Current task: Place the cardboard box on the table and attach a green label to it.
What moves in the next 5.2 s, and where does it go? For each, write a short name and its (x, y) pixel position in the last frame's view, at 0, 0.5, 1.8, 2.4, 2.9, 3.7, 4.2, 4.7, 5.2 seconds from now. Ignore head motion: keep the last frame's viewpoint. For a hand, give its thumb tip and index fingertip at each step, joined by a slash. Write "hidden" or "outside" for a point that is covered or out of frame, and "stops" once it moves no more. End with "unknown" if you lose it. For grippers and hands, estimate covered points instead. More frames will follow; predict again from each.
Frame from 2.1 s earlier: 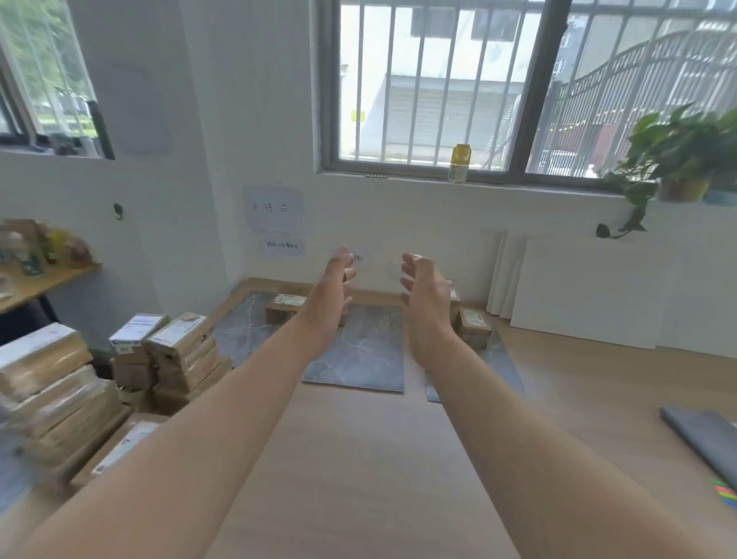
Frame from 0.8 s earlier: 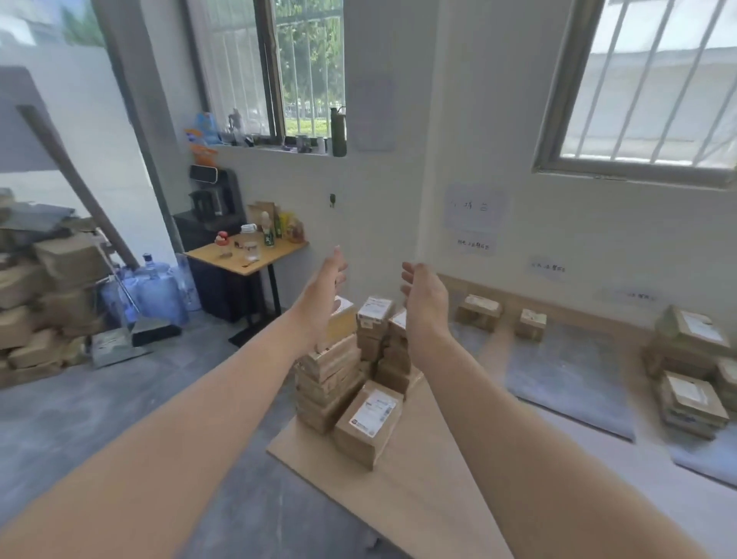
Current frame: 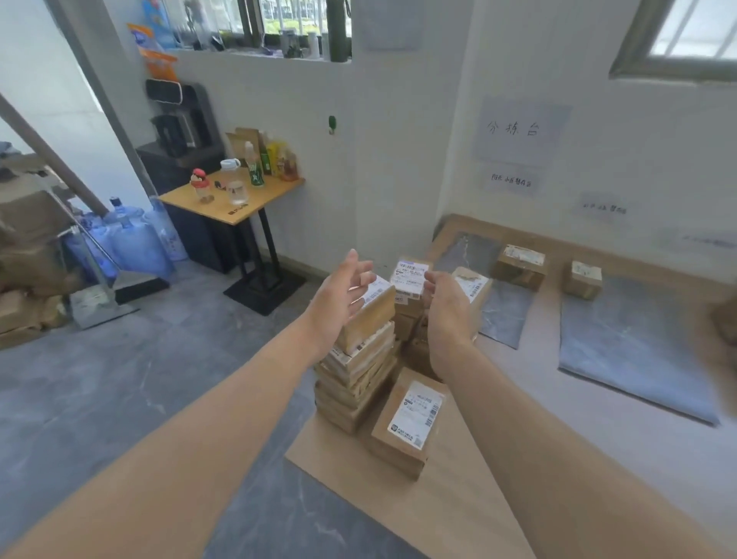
brown cardboard box with white shipping label: (410, 420) (410, 420) (422, 410) (486, 334) (654, 310) outside outside outside outside
left hand: (354, 255)/(376, 266) (392, 275)/(410, 289) (401, 367)/(418, 385) (450, 277)/(476, 300) (585, 219)/(637, 255) outside outside outside (736, 466)/outside
right hand: (439, 279)/(423, 278) (460, 306)/(449, 304) (461, 400)/(447, 406) (547, 325)/(521, 337) outside outside outside outside outside

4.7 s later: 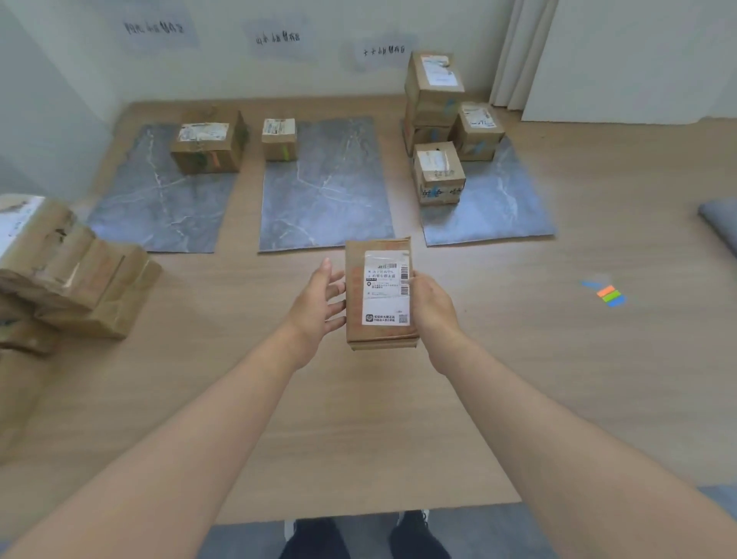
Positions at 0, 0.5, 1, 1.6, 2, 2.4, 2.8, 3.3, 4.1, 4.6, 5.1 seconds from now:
brown cardboard box with white shipping label: (381, 293) (380, 322) stops
green sticky label: hidden hidden hidden hidden hidden hidden hidden hidden hidden (614, 296) (645, 292)
left hand: (329, 261)/(350, 272) (337, 291)/(354, 300) (338, 260)/(352, 266) (393, 260)/(406, 268) (518, 257)/(522, 269) (621, 257)/(617, 271) (636, 256)/(632, 273) (619, 257)/(614, 273) (616, 259)/(614, 276) (635, 260)/(635, 282) (645, 263)/(619, 283)
right hand: (414, 283)/(392, 279) (410, 313)/(391, 313) (430, 293)/(422, 308) (485, 310)/(476, 318) (590, 315)/(569, 323) (669, 310)/(654, 305) (656, 308)/(647, 302) (613, 300)/(615, 292) (615, 297)/(614, 298) (616, 302)/(616, 297) (649, 298)/(653, 289)

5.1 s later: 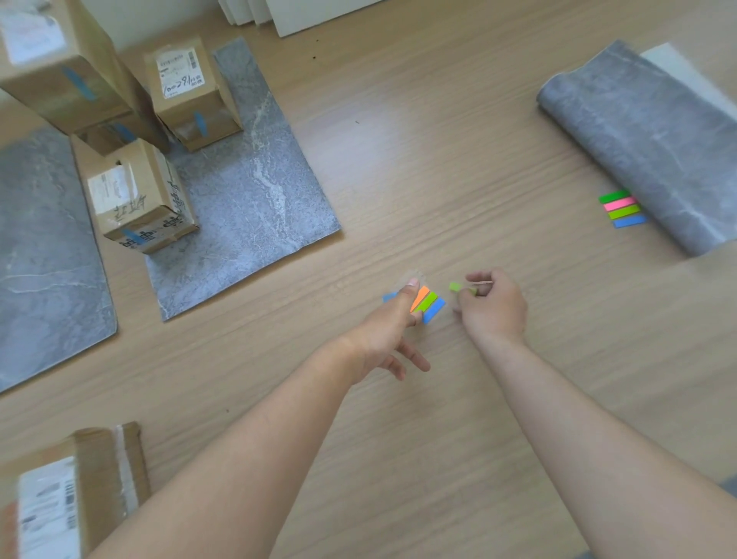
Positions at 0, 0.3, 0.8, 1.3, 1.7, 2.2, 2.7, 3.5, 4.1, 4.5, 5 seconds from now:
brown cardboard box with white shipping label: (69, 493) (69, 493) (69, 493) (69, 493) (69, 493) (69, 493) (69, 493) outside hidden hidden outside
green sticky label: (458, 287) (443, 280) (289, 374) outside outside outside (123, 552) outside hidden hidden outside
left hand: (414, 278)/(412, 296) (396, 297)/(409, 305) (269, 406)/(280, 413) outside outside outside outside outside unknown
right hand: (467, 294)/(465, 281) (457, 287)/(466, 271) (295, 412)/(289, 400) outside outside outside outside outside unknown

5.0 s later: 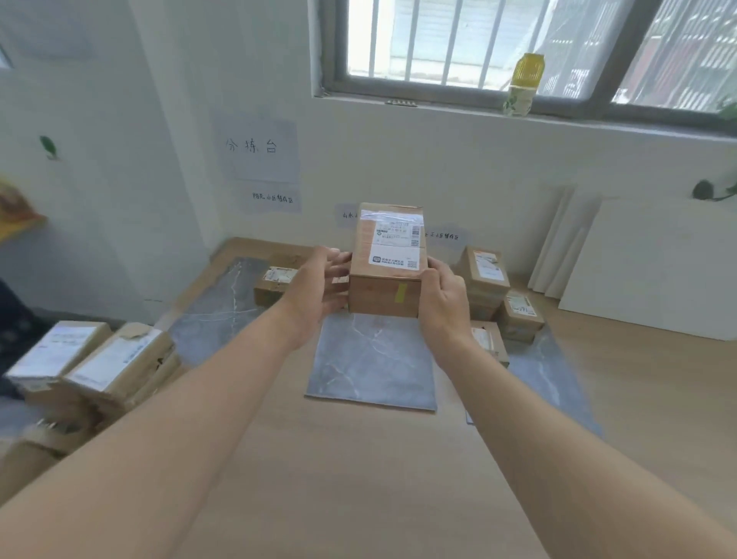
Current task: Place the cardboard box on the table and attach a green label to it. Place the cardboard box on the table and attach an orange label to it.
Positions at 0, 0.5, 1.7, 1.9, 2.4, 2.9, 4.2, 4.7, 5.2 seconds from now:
brown cardboard box with white shipping label: (388, 259) (376, 256) (380, 289) stops
green sticky label: (401, 294) (383, 283) (383, 303) stops
left hand: (336, 256)/(361, 261) (349, 254)/(360, 261) (361, 245)/(363, 244) (369, 211)/(368, 210) (378, 106)/(384, 101) outside unknown
right hand: (424, 266)/(410, 256) (394, 264)/(394, 253) (408, 255)/(406, 255) (410, 225)/(407, 224) (468, 110)/(436, 122) outside/(589, 67) outside outside (101, 311)/(87, 314)

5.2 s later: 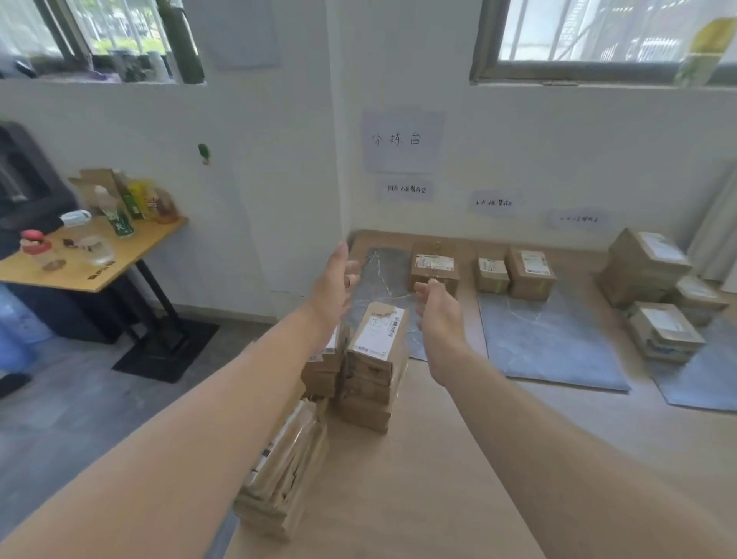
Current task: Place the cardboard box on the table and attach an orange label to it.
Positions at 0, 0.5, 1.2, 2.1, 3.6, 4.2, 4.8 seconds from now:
small cardboard box with torn shipping label: (378, 338) (378, 336) (422, 279) (553, 310) (690, 430) (643, 485) (638, 478)
left hand: (346, 246)/(364, 264) (365, 279)/(366, 311) (392, 220)/(413, 254) (504, 223)/(535, 283) (677, 392)/(696, 424) (638, 459)/(659, 484) (692, 406)/(666, 409)
right hand: (431, 284)/(410, 288) (411, 324)/(388, 332) (462, 262)/(432, 269) (650, 303)/(591, 295) outside (698, 489)/(682, 491) outside

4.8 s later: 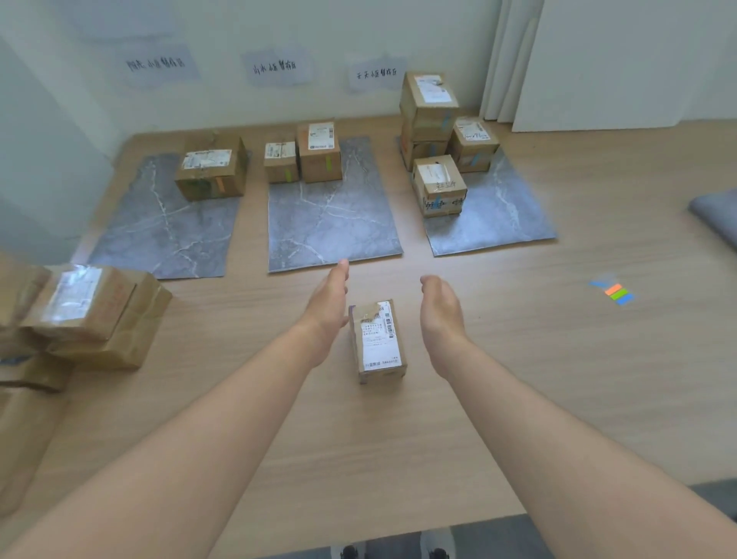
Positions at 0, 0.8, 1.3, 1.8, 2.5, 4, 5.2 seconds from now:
orange sticky label: hidden hidden hidden hidden (617, 287) (641, 235) (402, 383)
left hand: (344, 261)/(348, 269) (496, 231)/(492, 252) (639, 242)/(635, 261) (632, 250)/(624, 265) (610, 255)/(609, 272) (641, 238)/(636, 248) (401, 393)/(402, 393)
right hand: (428, 279)/(417, 283) (551, 278)/(531, 279) (659, 290)/(639, 299) (640, 292)/(635, 285) (605, 290)/(620, 286) (647, 244)/(659, 235) (451, 363)/(427, 346)

